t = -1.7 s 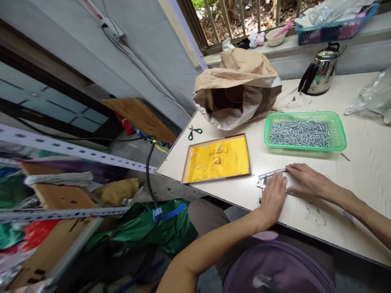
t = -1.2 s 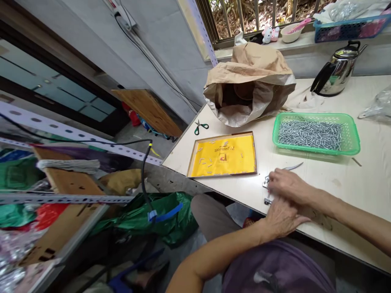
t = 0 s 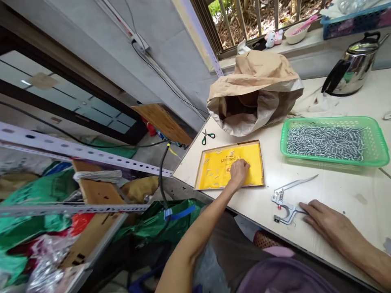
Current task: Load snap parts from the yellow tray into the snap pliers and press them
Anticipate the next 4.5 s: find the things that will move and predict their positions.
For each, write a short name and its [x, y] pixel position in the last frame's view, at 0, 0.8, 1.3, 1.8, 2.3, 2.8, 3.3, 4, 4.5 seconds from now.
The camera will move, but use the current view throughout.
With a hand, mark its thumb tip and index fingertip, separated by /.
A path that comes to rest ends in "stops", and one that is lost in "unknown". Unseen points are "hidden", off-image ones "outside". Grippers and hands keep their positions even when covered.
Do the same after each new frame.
silver metal snap pliers: [291, 207] [290, 204] [290, 207] [291, 206] [302, 204] [306, 203] [287, 201] [295, 192] [294, 194]
left hand: [246, 165]/[248, 167] [278, 211]/[275, 216] [280, 214]/[276, 219] [280, 214]/[276, 220] [300, 214]/[302, 192] [303, 206]/[302, 198] [336, 249]/[325, 216] [344, 268]/[330, 230] [341, 264]/[329, 230]
right hand: [307, 212]/[300, 210] [312, 213]/[303, 215] [306, 214]/[300, 199] [305, 210]/[301, 190] [307, 212]/[305, 195] [315, 201]/[312, 204] [307, 178]/[306, 180] [287, 215]/[276, 213] [279, 215]/[273, 211]

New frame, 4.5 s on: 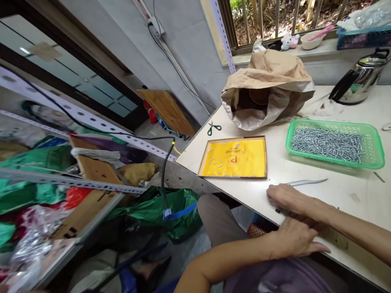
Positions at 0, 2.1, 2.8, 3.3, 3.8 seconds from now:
silver metal snap pliers: [293, 189] hidden [292, 196] stops
left hand: [331, 253]/[322, 224] [275, 198]/[274, 198] [282, 199]/[279, 202] [284, 199]/[278, 203] [279, 203]/[278, 206]

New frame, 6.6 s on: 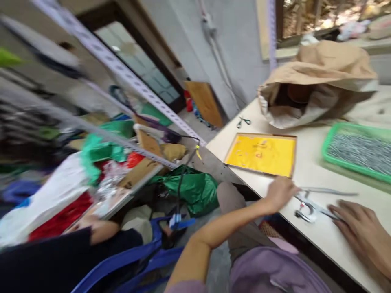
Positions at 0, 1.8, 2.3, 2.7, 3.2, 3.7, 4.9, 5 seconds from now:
left hand: [302, 191]/[298, 195] [233, 137]/[235, 135] [266, 141]/[267, 144] [262, 145]/[263, 146] [313, 208]/[305, 208] [308, 211]/[302, 211] [307, 219]/[299, 215] [308, 220]/[299, 215]

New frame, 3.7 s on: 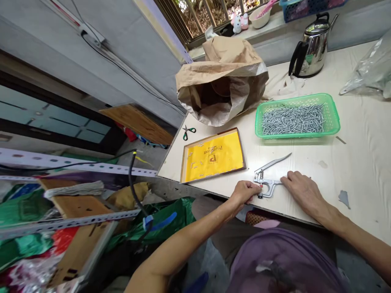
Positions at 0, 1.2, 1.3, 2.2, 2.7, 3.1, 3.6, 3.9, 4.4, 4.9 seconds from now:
silver metal snap pliers: [270, 181] [270, 182] [271, 183] [272, 187] [275, 184] [285, 180] [284, 173] [269, 175] [265, 175] [286, 176]
left hand: [263, 188]/[259, 190] [264, 194]/[258, 194] [265, 195]/[257, 195] [267, 197]/[261, 200] [269, 191]/[265, 186] [283, 188]/[281, 176] [281, 180]/[284, 169] [300, 196]/[297, 182] [255, 186]/[257, 188] [259, 185]/[259, 184]
right hand: [291, 181]/[286, 185] [284, 165]/[276, 166] [280, 161]/[276, 166] [284, 188]/[278, 164] [286, 187]/[284, 173] [290, 186]/[288, 176] [288, 178]/[286, 165] [286, 156]/[287, 160] [276, 186]/[275, 181] [294, 184]/[292, 182]

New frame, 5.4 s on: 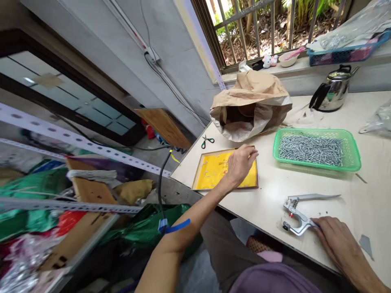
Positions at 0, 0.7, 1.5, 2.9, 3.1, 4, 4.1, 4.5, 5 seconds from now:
silver metal snap pliers: [302, 217] [285, 209] [283, 206] [284, 207] [284, 208] [284, 208] [285, 209] [295, 207] [299, 204]
left hand: [256, 153]/[257, 152] [254, 181]/[253, 182] [251, 180]/[253, 182] [274, 215]/[271, 219] [276, 216]/[272, 219] [275, 217]/[268, 224] [279, 213]/[275, 211] [294, 216]/[296, 197] [295, 209]/[298, 198]
right hand: [315, 228]/[309, 221] [294, 214]/[291, 212] [298, 210]/[291, 211] [299, 211]/[294, 213] [298, 211]/[294, 213] [297, 210]/[295, 196] [298, 210]/[297, 198] [303, 214]/[300, 198] [303, 210]/[303, 198]

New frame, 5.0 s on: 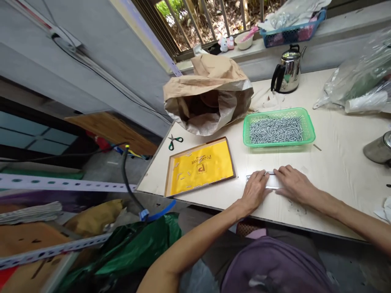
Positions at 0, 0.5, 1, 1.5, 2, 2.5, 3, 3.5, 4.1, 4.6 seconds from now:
silver metal snap pliers: [272, 181] [255, 186] [255, 186] [257, 188] [258, 187] [260, 189] [261, 189] [261, 189] [260, 189] [269, 184]
left hand: [269, 187]/[271, 176] [290, 208]/[284, 188] [283, 204]/[283, 188] [198, 160]/[199, 162] [226, 175]/[227, 178] [255, 195]/[250, 200] [254, 195]/[249, 201] [253, 197]/[250, 201] [251, 198]/[249, 205] [268, 193]/[269, 175]
right hand: [276, 185]/[275, 175] [260, 175]/[256, 177] [245, 169]/[231, 170] [270, 187]/[265, 184] [276, 190]/[270, 194] [279, 190]/[274, 195] [278, 189]/[273, 194] [278, 191]/[273, 195] [273, 191]/[267, 172] [279, 191]/[271, 175]

